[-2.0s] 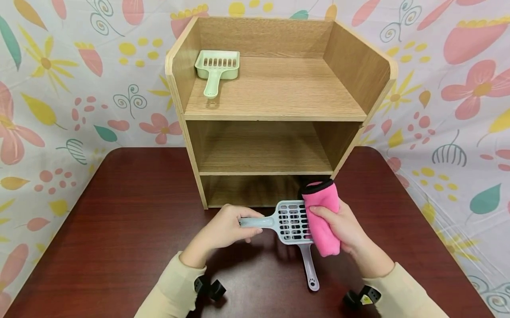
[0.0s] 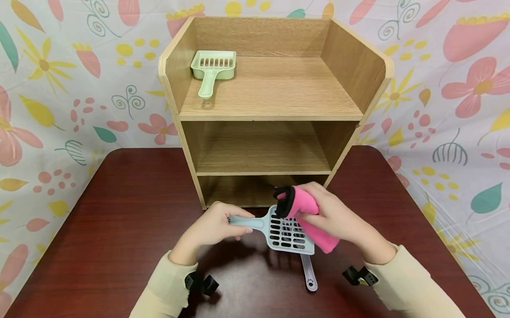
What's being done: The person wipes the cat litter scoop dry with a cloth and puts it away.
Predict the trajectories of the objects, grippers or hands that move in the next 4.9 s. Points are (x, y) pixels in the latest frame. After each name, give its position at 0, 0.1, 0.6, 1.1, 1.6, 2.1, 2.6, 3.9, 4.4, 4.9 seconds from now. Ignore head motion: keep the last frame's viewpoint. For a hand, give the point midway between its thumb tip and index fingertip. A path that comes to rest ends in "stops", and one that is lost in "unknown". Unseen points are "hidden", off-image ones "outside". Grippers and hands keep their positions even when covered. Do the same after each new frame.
light blue litter scoop: (277, 229) (276, 227) (261, 218) (265, 218) (270, 215) (265, 214) (269, 210) (274, 178) (267, 124) (262, 105)
pink cloth with black trim: (308, 216) (315, 211) (289, 217) (288, 217) (309, 210) (295, 211) (301, 204) (344, 215) stops
left hand: (261, 227) (260, 226) (261, 220) (263, 221) (259, 219) (262, 218) (255, 216) (246, 189) (240, 142) (238, 120)
right hand: (305, 204) (312, 200) (292, 219) (294, 217) (309, 211) (296, 209) (308, 205) (357, 202) stops

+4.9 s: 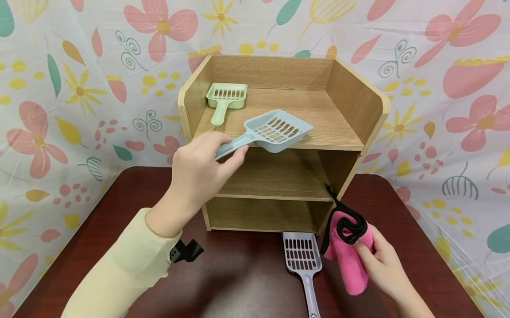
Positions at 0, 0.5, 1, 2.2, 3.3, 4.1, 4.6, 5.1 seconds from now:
light blue litter scoop: (267, 133) (260, 121) (266, 118) (267, 107) (265, 100) stops
pink cloth with black trim: (348, 246) (351, 247) (351, 247) (352, 250) (354, 251) (354, 250) (355, 250) (360, 250)
left hand: (244, 146) (250, 137) (271, 142) (281, 133) (281, 127) (268, 155) (263, 189) (270, 218)
right hand: (361, 234) (365, 234) (366, 235) (366, 237) (367, 240) (369, 238) (369, 239) (376, 233)

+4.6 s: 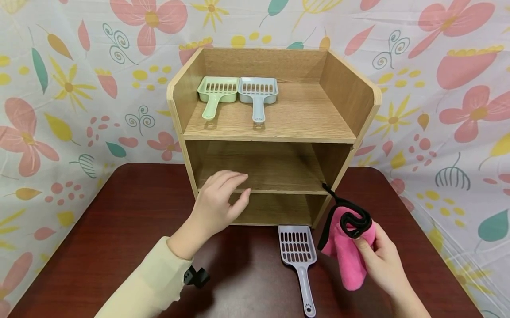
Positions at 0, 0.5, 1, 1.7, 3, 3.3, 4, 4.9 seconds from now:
lavender litter scoop: (299, 256) (299, 256) (299, 256) (298, 257) (270, 242) (264, 239) (262, 240) (268, 238)
pink cloth with black trim: (348, 242) (353, 242) (351, 248) (324, 254) (317, 238) (286, 235) (285, 238) (295, 234)
left hand: (256, 183) (264, 212) (280, 247) (306, 275) (262, 249) (263, 243) stops
right hand: (363, 231) (369, 225) (358, 227) (332, 231) (323, 225) (297, 239) (285, 237) (299, 234)

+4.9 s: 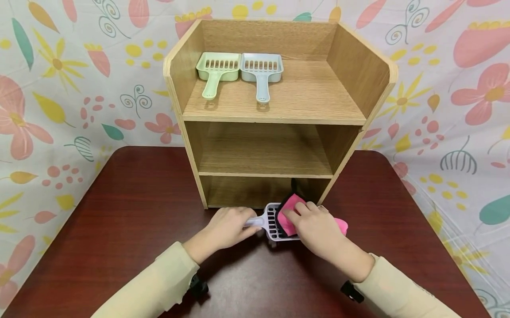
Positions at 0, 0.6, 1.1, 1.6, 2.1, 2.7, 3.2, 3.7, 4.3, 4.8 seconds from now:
lavender litter scoop: (270, 222) (272, 221) (278, 231) (283, 239) (283, 240) (282, 231) (288, 239) (291, 236) (293, 236) (284, 230)
pink cloth with black trim: (297, 217) (297, 215) (319, 219) (315, 215) (309, 225) (307, 217) (306, 220) (307, 218) (311, 219) (321, 224)
left hand: (266, 224) (266, 223) (264, 230) (270, 236) (270, 233) (271, 225) (280, 230) (278, 225) (276, 227) (270, 225)
right hand: (301, 218) (301, 216) (326, 196) (321, 197) (305, 215) (308, 209) (294, 216) (298, 213) (300, 213) (307, 213)

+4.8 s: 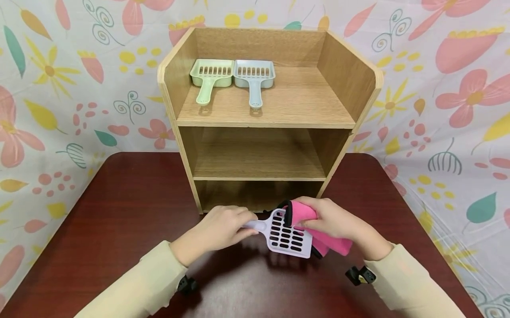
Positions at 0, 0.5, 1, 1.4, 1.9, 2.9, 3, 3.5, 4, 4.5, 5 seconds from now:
lavender litter scoop: (278, 232) (284, 238) (283, 239) (277, 232) (279, 234) (272, 224) (271, 223) (276, 225) stops
pink cloth with black trim: (315, 226) (303, 221) (305, 224) (311, 226) (301, 220) (304, 223) (302, 222) (309, 228) stops
right hand: (301, 215) (293, 216) (296, 217) (300, 216) (292, 213) (299, 206) (300, 205) (298, 212) (298, 214) (302, 214) (300, 210)

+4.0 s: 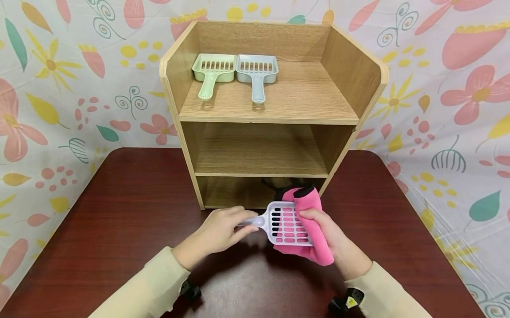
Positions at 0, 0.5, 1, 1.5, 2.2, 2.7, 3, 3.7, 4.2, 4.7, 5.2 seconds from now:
lavender litter scoop: (278, 223) (278, 224) (280, 224) (277, 222) (270, 212) (283, 208) (284, 209) (284, 214) (285, 209) (280, 216) (283, 212)
pink cloth with black trim: (311, 225) (311, 226) (313, 227) (312, 225) (306, 228) (302, 223) (302, 224) (315, 216) (303, 222) (313, 219) (308, 222)
left hand: (266, 224) (266, 225) (269, 226) (266, 222) (258, 217) (272, 226) (277, 231) stops
right hand: (300, 211) (304, 210) (302, 206) (303, 209) (308, 210) (304, 210) (306, 212) (319, 206) (307, 209) (318, 207) (310, 210)

